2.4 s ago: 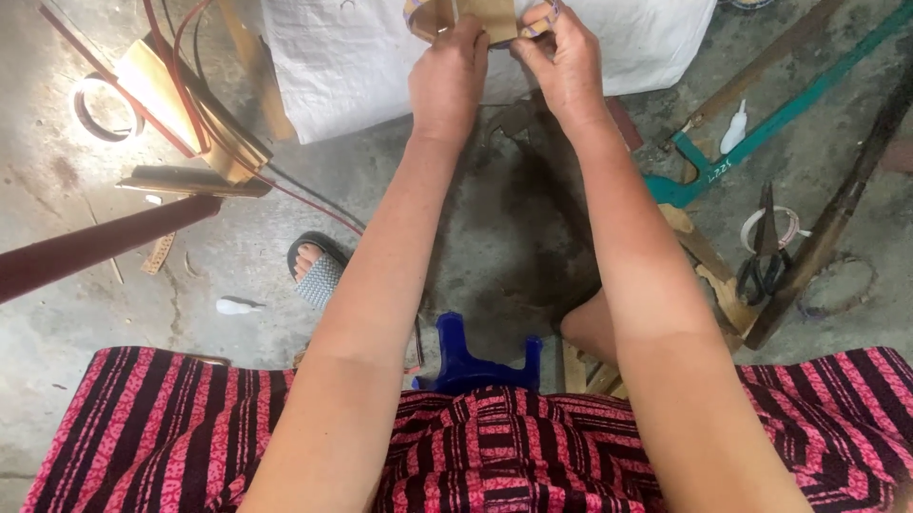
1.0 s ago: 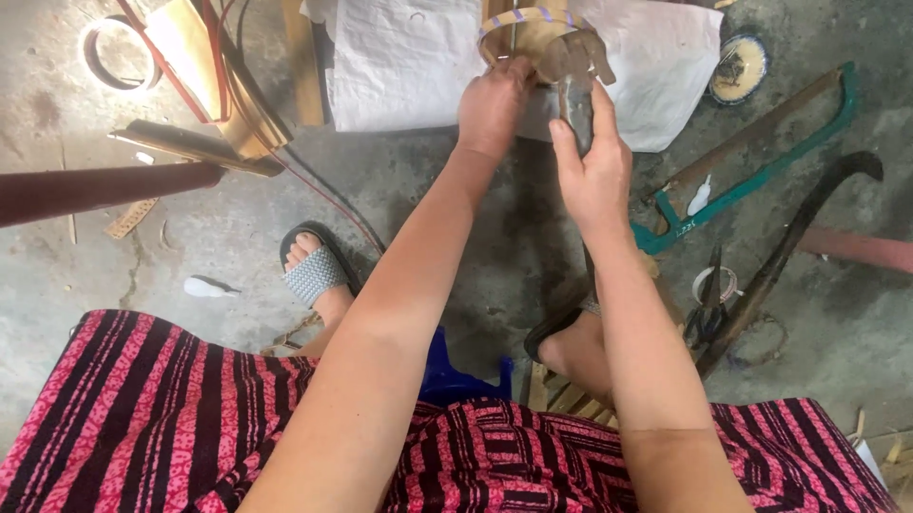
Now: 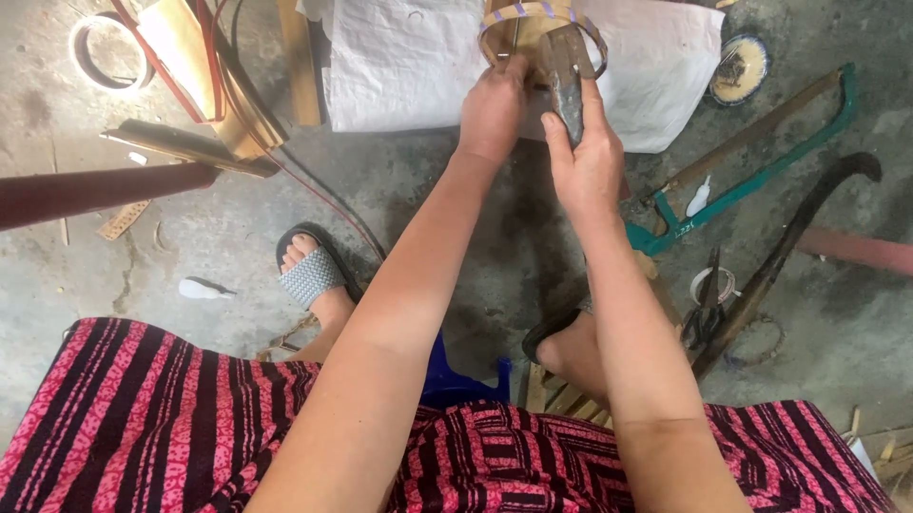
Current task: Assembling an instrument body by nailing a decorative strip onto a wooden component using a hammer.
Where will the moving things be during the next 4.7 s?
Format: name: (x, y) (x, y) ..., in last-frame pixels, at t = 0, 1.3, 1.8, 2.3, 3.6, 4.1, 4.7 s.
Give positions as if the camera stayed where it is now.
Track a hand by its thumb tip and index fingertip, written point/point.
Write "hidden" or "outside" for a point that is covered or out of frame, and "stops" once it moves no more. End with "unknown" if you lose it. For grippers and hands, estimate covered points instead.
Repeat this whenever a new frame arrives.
claw hammer: (565, 97) (570, 105) (568, 114) (608, 143) (542, 230) stops
purple-striped hoop with wooden slats: (531, 31) (536, 31) (543, 38) (546, 39) (530, 38) (526, 45) (525, 50)
left hand: (513, 88)/(526, 68) (511, 47)/(494, 11) (511, 68)/(492, 67) (514, 74)/(495, 68) (501, 71)/(479, 62) (499, 80)/(477, 65) (500, 79)/(479, 63)
right hand: (552, 116)/(588, 74) (553, 123)/(587, 87) (554, 134)/(582, 98) (590, 153)/(619, 124) (560, 14)/(561, 3) (551, 15)/(549, 21) (545, 44)/(548, 27)

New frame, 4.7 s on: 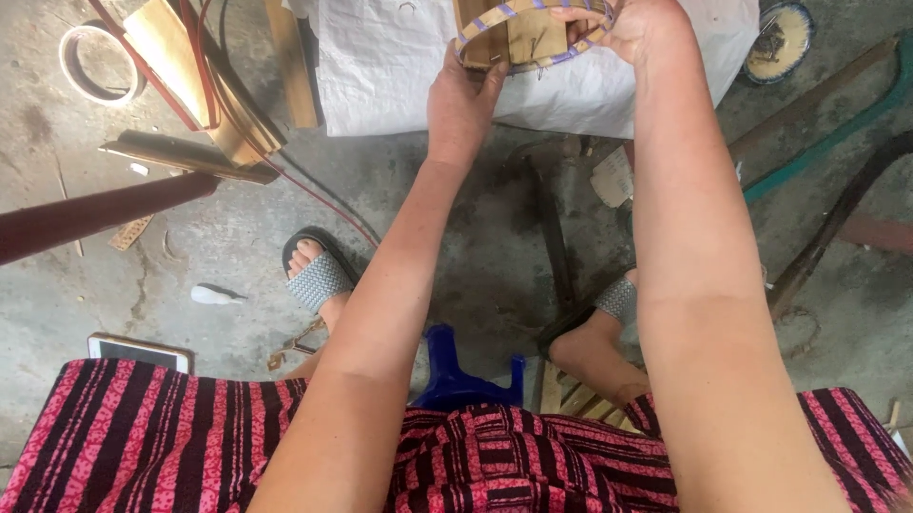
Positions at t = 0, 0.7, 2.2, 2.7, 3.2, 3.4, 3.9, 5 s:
claw hammer: (549, 228) (549, 228) (549, 228) (549, 228) (549, 228) (549, 228) (549, 228) (570, 166)
left hand: (503, 65)/(480, 47) (503, 61)/(476, 44) (504, 59)/(484, 54) (520, 101)/(499, 93) (521, 73)/(526, 35) (525, 74)/(528, 40) (526, 72)/(528, 40) (495, 79)/(528, 38)
right hand: (554, 20)/(557, 1) (569, 16)/(573, 4) (555, 24)/(561, 30) unknown

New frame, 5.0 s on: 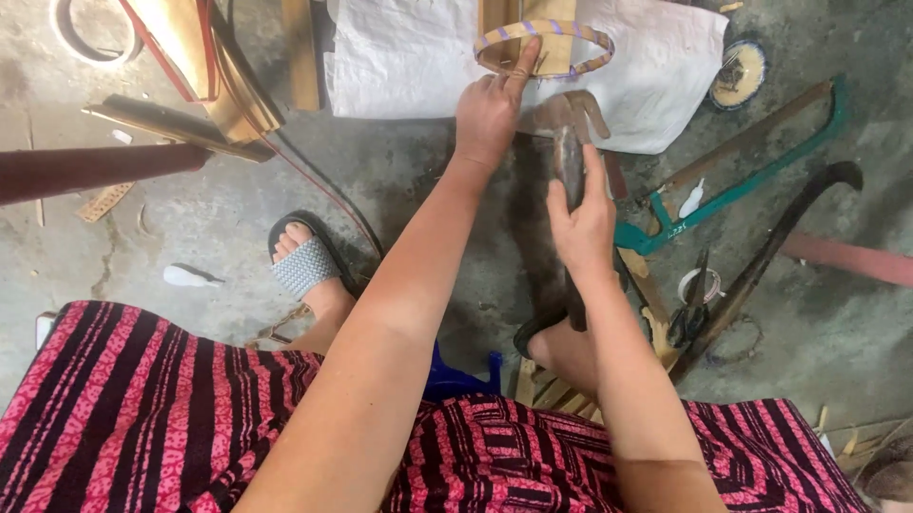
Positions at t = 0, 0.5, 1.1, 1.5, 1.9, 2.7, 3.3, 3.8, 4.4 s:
claw hammer: (569, 160) (545, 105) (558, 181) (523, 197) (538, 216) (538, 216) (538, 216) (538, 216) (556, 196)
left hand: (494, 83)/(530, 46) (509, 91)/(523, 69) (500, 86)/(536, 44) (493, 84)/(533, 46) (502, 82)/(531, 47) (515, 90)/(528, 55) (532, 68)/(528, 73) (532, 73)/(525, 80) (535, 72)/(525, 81)
right hand: (559, 184)/(584, 144) (542, 129)/(573, 83) (550, 201)/(576, 169) (524, 206)/(533, 176) (542, 75)/(541, 47) (538, 67)/(544, 73) (547, 76)/(546, 58) (562, 112)/(562, 95) (550, 206)/(565, 180)

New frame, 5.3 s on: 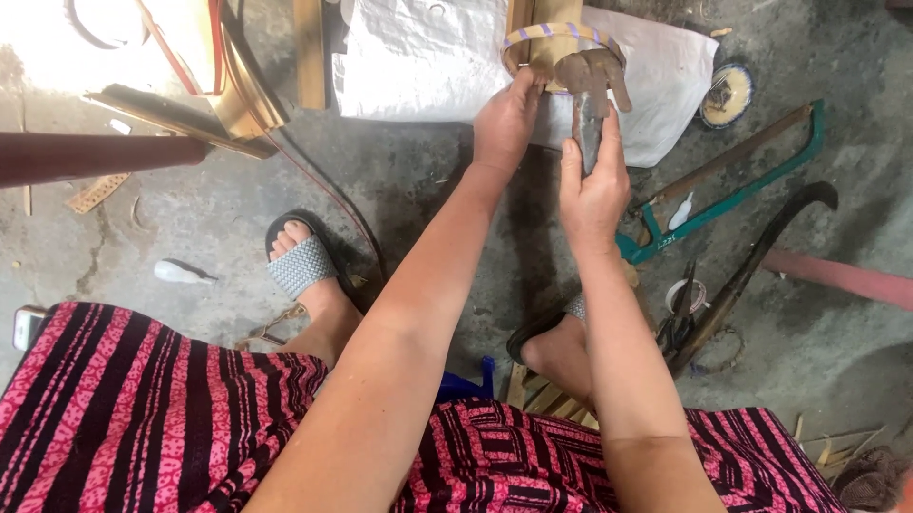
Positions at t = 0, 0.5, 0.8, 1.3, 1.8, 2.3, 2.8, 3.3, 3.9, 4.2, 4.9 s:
claw hammer: (588, 121) (579, 123) (586, 122) (572, 117) (578, 119) (578, 119) (583, 135) (580, 137) (576, 127) (580, 127) (610, 186)
left hand: (540, 87)/(535, 91) (539, 88)/(528, 94) (538, 87)/(528, 96) (538, 91)/(526, 99) (526, 85)/(517, 96) (531, 73)/(525, 53) (532, 79)/(520, 56) (534, 79)/(520, 53) (532, 79)/(521, 54) (532, 77)/(519, 49) (532, 60)/(524, 65)
right hand: (570, 143)/(608, 110) (564, 143)/(600, 112) (566, 145)/(605, 111) (557, 141)/(595, 108) (560, 141)/(597, 108) (562, 143)/(598, 110) (565, 154)/(601, 124) (561, 152)/(597, 121) (558, 151)/(595, 119) (562, 149)/(598, 118) (586, 198)/(619, 176)

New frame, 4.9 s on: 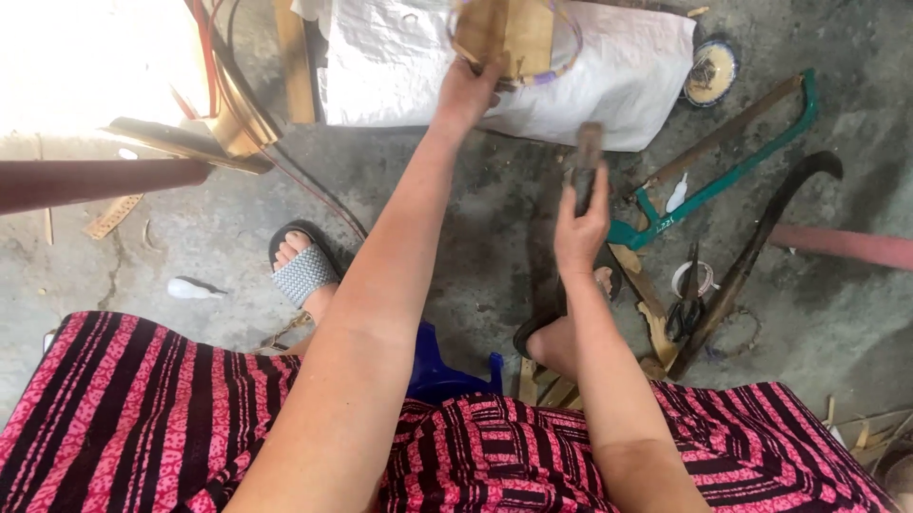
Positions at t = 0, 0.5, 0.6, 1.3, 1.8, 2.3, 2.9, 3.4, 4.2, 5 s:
claw hammer: (585, 174) (514, 206) (514, 205) (535, 241) stops
purple-striped hoop with wooden slats: (511, 34) (495, 38) (491, 32) (513, 42) (516, 55) (516, 52) (514, 58) (523, 63) stops
left hand: (503, 60)/(498, 66) (496, 61)/(492, 61) (491, 56)/(486, 54) (500, 60)/(492, 56) (504, 74)/(492, 60) (505, 74)/(490, 62) (494, 81)/(480, 68) (504, 81)/(490, 72) (504, 88)/(468, 71) (519, 78)/(491, 71)
right hand: (571, 189)/(602, 164) (510, 214)/(523, 187) (511, 213)/(521, 191) (542, 72)/(542, 55) (547, 78)/(548, 56) (556, 27)/(558, 33) (526, 28)/(549, 31) (526, 38)/(535, 36) (523, 42)/(535, 48) (522, 42)/(533, 49)

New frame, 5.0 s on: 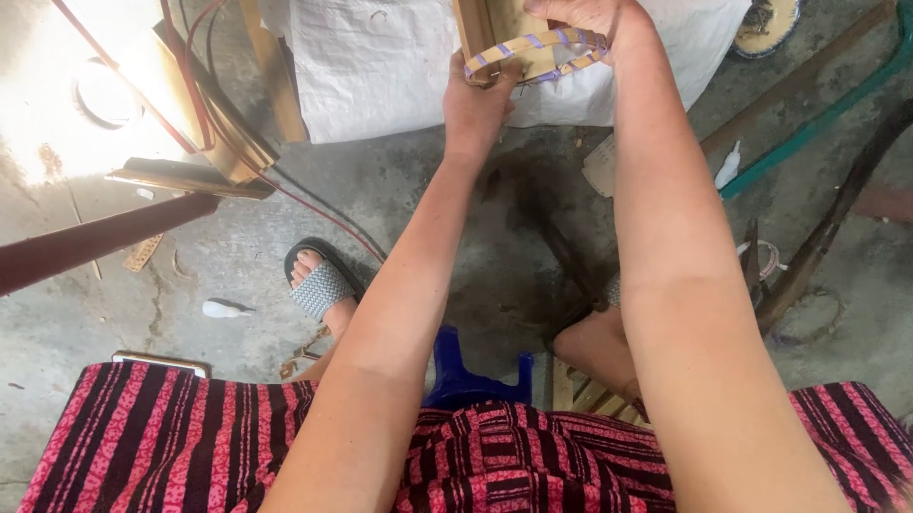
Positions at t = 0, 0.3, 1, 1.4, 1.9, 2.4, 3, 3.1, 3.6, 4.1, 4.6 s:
claw hammer: (556, 242) (556, 242) (556, 242) (556, 242) (556, 242) (539, 205) (564, 130) (555, 125) (557, 121) (567, 187) (514, 222)
purple-striped hoop with wooden slats: (525, 40) (521, 40) (526, 35) (512, 24) (526, 26) (537, 28) (535, 19) (537, 22) (532, 18) (535, 18) (490, 1)
left hand: (517, 60)/(489, 53) (516, 66)/(485, 52) (519, 70)/(487, 50) (516, 56)/(490, 40) (516, 58)/(493, 53) (517, 57)/(495, 33) (522, 52)/(498, 32) (521, 54)/(499, 34) (520, 57)/(498, 35) (518, 52)/(503, 48) (494, 42)/(495, 40)
right hand: (524, 11)/(540, 17) (614, 9)/(608, 5) (567, 81)/(561, 70) (561, 44)/(551, 43) (555, 119)/(563, 91) (536, 212)/(546, 194) (550, 132)/(557, 134) (545, 130)/(554, 137) (546, 138)/(559, 133) (552, 185)/(557, 189) (505, 226)/(522, 214)

